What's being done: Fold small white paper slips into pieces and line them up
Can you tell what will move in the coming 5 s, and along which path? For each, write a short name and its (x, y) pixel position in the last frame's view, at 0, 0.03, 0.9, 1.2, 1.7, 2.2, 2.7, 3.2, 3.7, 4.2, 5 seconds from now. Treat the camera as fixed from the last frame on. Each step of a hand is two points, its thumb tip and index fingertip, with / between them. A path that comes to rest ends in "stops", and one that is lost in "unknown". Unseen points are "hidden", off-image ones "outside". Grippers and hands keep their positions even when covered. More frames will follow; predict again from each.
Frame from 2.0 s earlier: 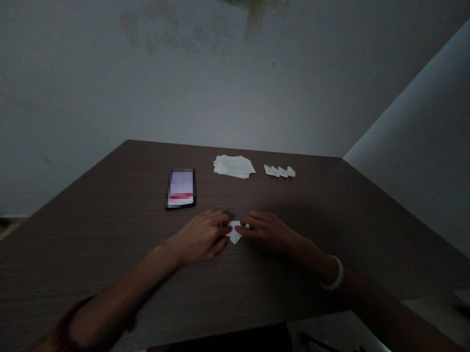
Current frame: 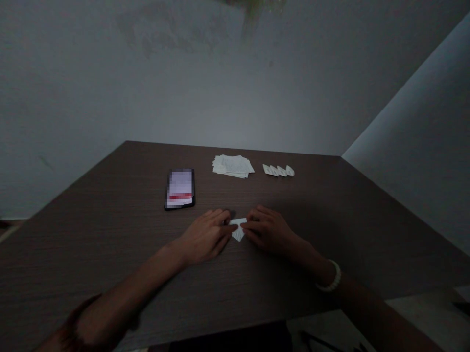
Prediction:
left hand: (230, 234)/(237, 231) (230, 234)/(236, 231) (222, 235)/(217, 239) (222, 235)/(219, 238) (227, 237)/(219, 234) (224, 226)/(222, 232) (224, 224)/(223, 224) (230, 225)/(223, 224) (224, 222)/(224, 225) (224, 227)/(225, 232) (229, 228)/(225, 228)
right hand: (245, 230)/(244, 230) (245, 230)/(244, 230) (241, 230)/(232, 231) (253, 229)/(241, 227) (257, 228)/(249, 223) (246, 220)/(246, 223) (245, 221)/(242, 218) (237, 226)/(241, 219) (237, 228)/(238, 222) (238, 229)/(238, 227) (243, 230)/(246, 224)

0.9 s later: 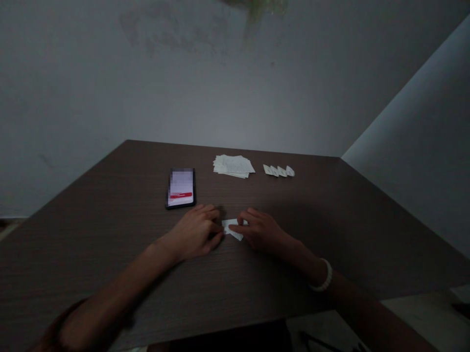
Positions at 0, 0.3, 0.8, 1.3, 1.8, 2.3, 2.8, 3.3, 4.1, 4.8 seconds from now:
left hand: (222, 235)/(218, 238) (223, 235)/(219, 238) (228, 237)/(219, 234) (225, 226)/(222, 232) (224, 224)/(223, 224) (231, 225)/(224, 224) (225, 222)/(225, 225) (224, 227)/(226, 232) (229, 228)/(226, 228) (230, 226)/(234, 223)
right hand: (241, 230)/(233, 231) (253, 229)/(241, 227) (257, 228)/(249, 223) (246, 220)/(247, 223) (245, 222)/(242, 218) (237, 226)/(241, 219) (237, 228)/(238, 222) (239, 229)/(239, 227) (244, 230)/(246, 224) (245, 222)/(245, 212)

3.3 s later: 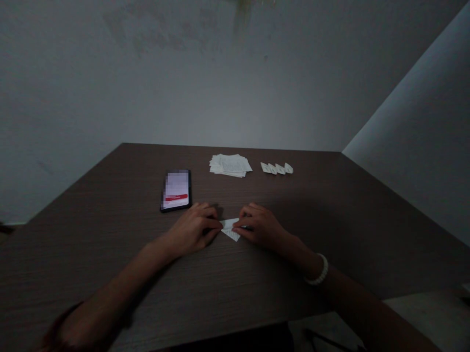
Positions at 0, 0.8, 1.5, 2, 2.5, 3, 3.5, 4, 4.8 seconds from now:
left hand: (219, 229)/(222, 234) (225, 229)/(222, 230) (225, 228)/(229, 224) (222, 226)/(224, 227) (223, 237)/(223, 236) (224, 237)/(222, 239) (228, 228)/(227, 233) (228, 227)/(228, 231) (227, 227)/(228, 227)
right hand: (235, 231)/(235, 229) (240, 232)/(243, 225) (241, 223)/(240, 213) (243, 224)/(238, 224) (242, 232)/(238, 228) (240, 232)/(243, 232) (241, 227)/(243, 228) (241, 228)/(242, 226) (244, 233)/(238, 234)

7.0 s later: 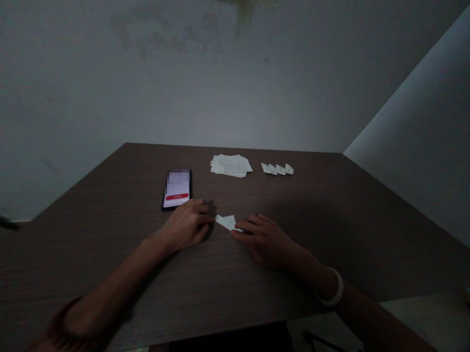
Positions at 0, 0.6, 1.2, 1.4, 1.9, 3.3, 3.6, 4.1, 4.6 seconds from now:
left hand: (207, 224)/(214, 225) (219, 224)/(221, 227) (219, 225)/(220, 222) (218, 225)/(219, 221) (218, 228)/(219, 226) (215, 237)/(222, 233) (216, 240)/(224, 231) (217, 239)/(224, 231) (220, 239)/(226, 226)
right hand: (246, 244)/(232, 236) (248, 243)/(241, 239) (235, 226)/(236, 222) (235, 226)/(236, 221) (238, 228)/(236, 230) (234, 239)/(229, 228) (235, 240)/(229, 228) (235, 236)/(229, 228) (236, 228)/(230, 227)

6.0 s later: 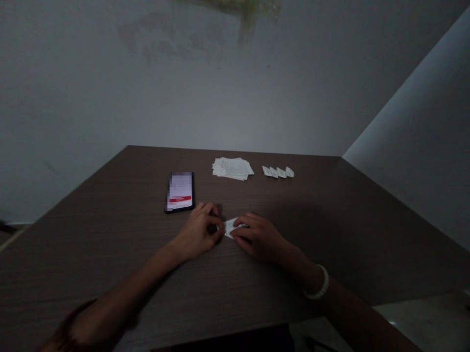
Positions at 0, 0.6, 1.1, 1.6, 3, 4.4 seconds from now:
left hand: (223, 230)/(224, 233) (222, 231)/(218, 226) (220, 228)/(220, 228) (216, 228)/(219, 228) (219, 227)/(220, 215) (218, 223)/(221, 214)
right hand: (237, 238)/(232, 239) (237, 240)/(229, 239) (239, 240)/(227, 240) (239, 240)/(223, 237) (240, 241)/(224, 237) (247, 227)/(240, 221)

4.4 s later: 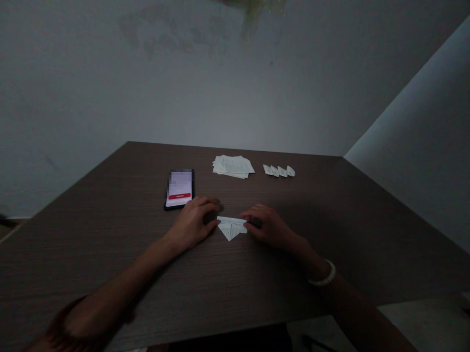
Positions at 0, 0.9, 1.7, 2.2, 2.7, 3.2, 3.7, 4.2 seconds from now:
left hand: (217, 220)/(220, 212) (232, 236)/(236, 229) (228, 231)/(228, 233) (227, 232)/(228, 234) (230, 237)/(231, 237) (229, 241)/(241, 234) stops
right hand: (247, 225)/(240, 219) (247, 218)/(243, 219) (248, 230)/(239, 225) (244, 229)/(243, 231) (243, 226)/(242, 228) (243, 223)/(243, 225) stops

